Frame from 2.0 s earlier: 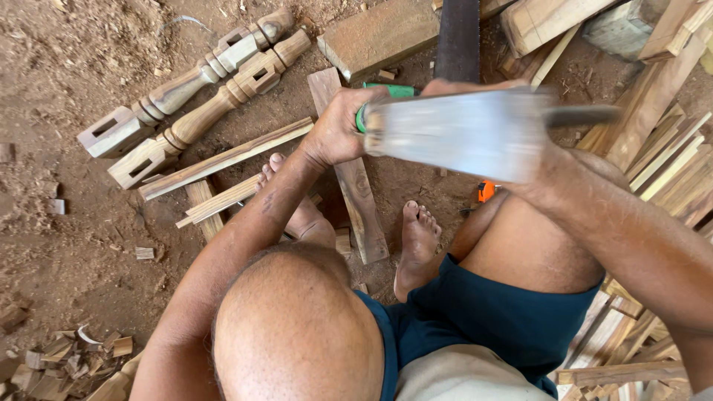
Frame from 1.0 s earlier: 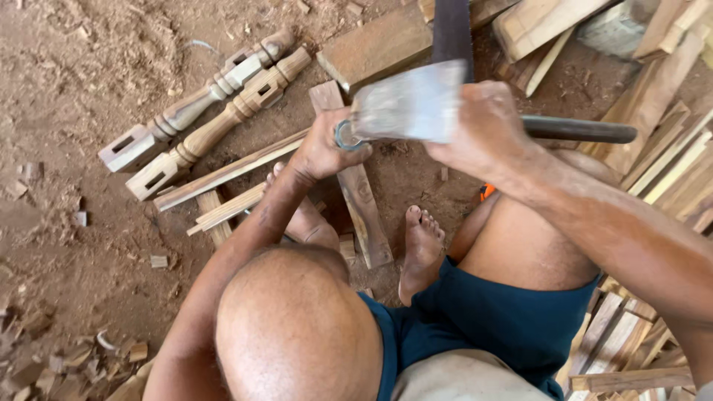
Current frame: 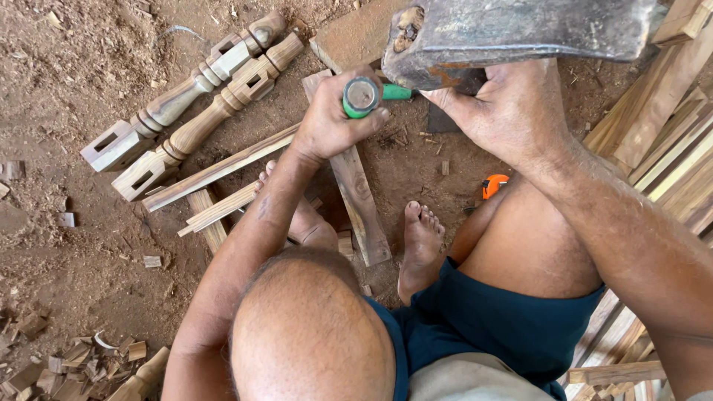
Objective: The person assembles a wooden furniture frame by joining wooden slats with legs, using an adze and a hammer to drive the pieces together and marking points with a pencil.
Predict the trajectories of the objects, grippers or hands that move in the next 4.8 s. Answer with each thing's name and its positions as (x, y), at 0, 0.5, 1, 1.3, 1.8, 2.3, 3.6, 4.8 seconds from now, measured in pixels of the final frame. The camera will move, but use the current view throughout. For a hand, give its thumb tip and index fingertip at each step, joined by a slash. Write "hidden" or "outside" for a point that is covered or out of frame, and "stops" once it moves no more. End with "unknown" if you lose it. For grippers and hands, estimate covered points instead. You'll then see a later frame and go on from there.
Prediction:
adze hammer with dark handle: (513, 42) (493, 110) (520, 80) (557, 25) (650, 6) (558, 1) (431, 126) (459, 74)
green-handled chisel: (360, 100) (347, 113) (315, 72) (369, 35) (352, 100) (361, 105) stops
left hand: (384, 113)/(377, 97) (376, 140)/(383, 113) (355, 61)/(334, 61) (406, 35)/(387, 21) (319, 50)/(311, 61) (300, 201)/(309, 184) (90, 392)/(138, 339) outside
right hand: (426, 91)/(432, 51) (426, 100)/(424, 82) (436, 80)/(463, 66) (467, 59)/(478, 29) outside/(540, 26) (471, 32)/(491, 12) (432, 110)/(431, 94) (464, 43)/(461, 38)

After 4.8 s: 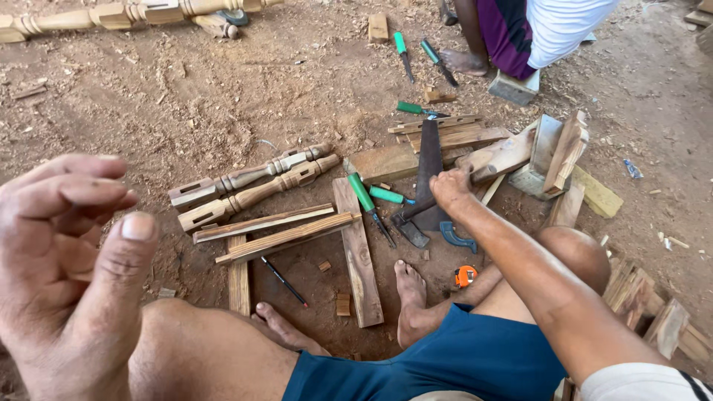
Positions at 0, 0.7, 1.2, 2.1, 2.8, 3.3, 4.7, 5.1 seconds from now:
adze hammer with dark handle: (443, 195) (460, 215) stops
left hand: (144, 217)/(106, 207) (237, 117)/(210, 91) (260, 117)/(241, 89) (222, 153)/(212, 137) (246, 164)/(236, 151) (245, 164)/(240, 151) (291, 234)/(282, 187) (286, 233)/(281, 188)
right hand: (442, 184)/(440, 183) (375, 263)/(383, 255) (370, 282)/(381, 269) (362, 281)/(371, 269) (366, 279)/(369, 277) (362, 285)/(368, 274) (374, 277)/(373, 277) (372, 275)/(374, 274)

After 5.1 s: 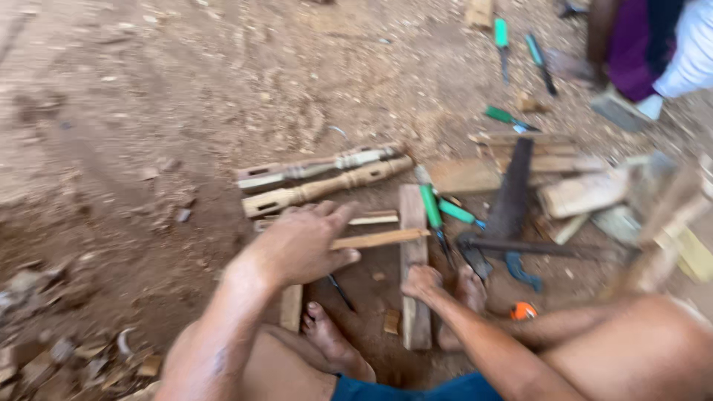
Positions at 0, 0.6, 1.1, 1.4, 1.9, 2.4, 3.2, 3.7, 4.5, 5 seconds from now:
left hand: (355, 260)/(357, 205) (400, 301)/(425, 247) (375, 296)/(381, 239) (377, 298)/(384, 240) (369, 297)/(377, 239) (369, 297)/(373, 243) (366, 298)/(372, 241) (376, 308)/(386, 248) stops
right hand: (412, 286)/(414, 286) (413, 292)/(414, 292) (414, 296)/(414, 298) (416, 296)/(417, 299) (414, 293)/(414, 297) (413, 293)/(415, 298) (413, 295)/(416, 299) (416, 301)/(417, 300) stops

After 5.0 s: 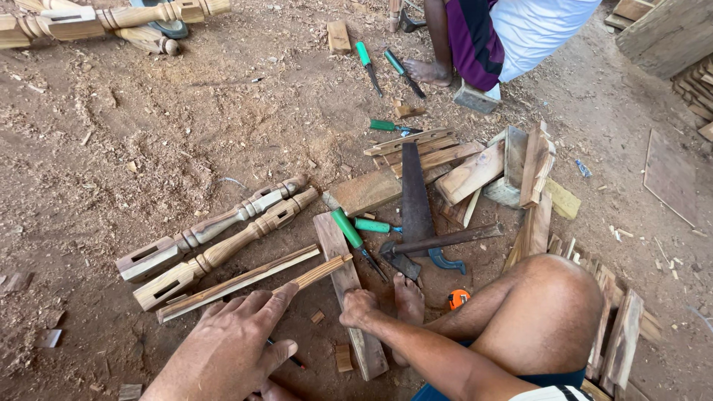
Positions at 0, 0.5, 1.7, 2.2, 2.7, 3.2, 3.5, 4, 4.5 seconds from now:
adze hammer with dark handle: (435, 242) (435, 242) (435, 242) (435, 242) (435, 242) (435, 242) (435, 242) (425, 249) (411, 239)
wooden slat with tenon ends: (296, 284) (296, 284) (296, 284) (257, 319) (235, 314) (212, 271) (195, 281) outside outside
left hand: (290, 347)/(285, 281) (295, 344)/(287, 279) (240, 309)/(231, 248) (163, 274)/(147, 234) (124, 260)/(101, 229) (234, 273)/(183, 259) (204, 260)/(147, 249) (17, 275)/outside outside
right hand: (352, 312)/(355, 315) (353, 311)/(353, 314) (396, 197)/(415, 191) (308, 284)/(314, 270) (284, 304)/(284, 287) (260, 297)/(268, 272) (307, 248)/(309, 223) (377, 259)/(391, 245) (366, 268)/(367, 252)

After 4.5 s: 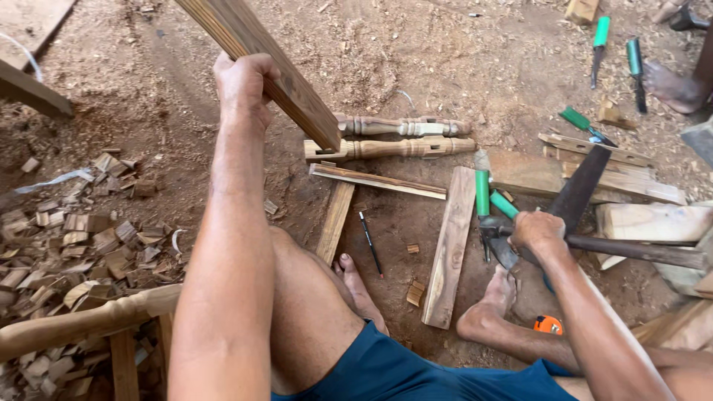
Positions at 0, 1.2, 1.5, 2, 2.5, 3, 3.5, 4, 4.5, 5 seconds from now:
adze hammer with dark handle: (579, 242) (507, 247) (518, 264) (523, 266) (519, 267) (517, 273) (494, 207) (440, 131) (430, 122) (430, 118)
wooden slat with tenon ends: (267, 61) (292, 70) (311, 82) (313, 114) (313, 114) (324, 121) (327, 125) (333, 134) stops
left hand: (272, 70)/(254, 50) (289, 83)/(286, 56) (323, 96)/(316, 69) (321, 122)/(321, 102) (321, 127)/(322, 105) (323, 132)/(329, 107) (326, 134)/(331, 109) (326, 137)/(333, 115) (329, 140)/(336, 117) (329, 142)/(335, 124)
right hand: (512, 239)/(520, 226) (455, 257)/(448, 242) (471, 257)/(459, 251) (476, 264)/(458, 252) (474, 268)/(457, 255) (458, 277)/(459, 261) (434, 207)/(440, 187) (413, 104)/(411, 85) (407, 96)/(407, 79) (410, 93)/(402, 74)

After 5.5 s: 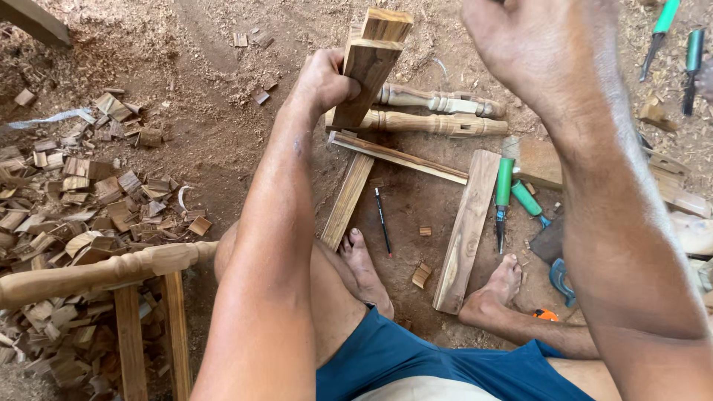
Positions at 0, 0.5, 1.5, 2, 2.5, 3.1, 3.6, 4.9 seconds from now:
adze hammer with dark handle: (498, 62) (499, 57) (481, 83) (479, 82) (453, 90) (481, 237) (501, 239) (501, 239)
wooden slat with tenon ends: (367, 71) (365, 72) (359, 81) (358, 81) (359, 86) (351, 124) (383, 186) (401, 177)
turned wooden leg: (417, 125) (417, 125) (417, 125) (417, 125) (417, 125) (458, 113) (485, 99) (594, 99)
black pencil: (383, 222) (383, 222) (383, 222) (383, 222) (383, 222) (383, 222) hidden (527, 136)
left hand: (353, 92)/(365, 70) (350, 94)/(361, 74) (345, 96)/(360, 73) (344, 99)/(357, 73) (342, 99)/(356, 70) (345, 113)/(350, 110) (372, 181)/(365, 143) (419, 134)/(401, 113)
right hand: (455, 33)/(452, 1) (455, 44)/(453, 5) (447, 60)/(448, 28) (449, 59)/(436, 28) (434, 88)/(439, 76) (448, 235)/(447, 215) (389, 213)/(400, 206) (506, 127)/(495, 122)

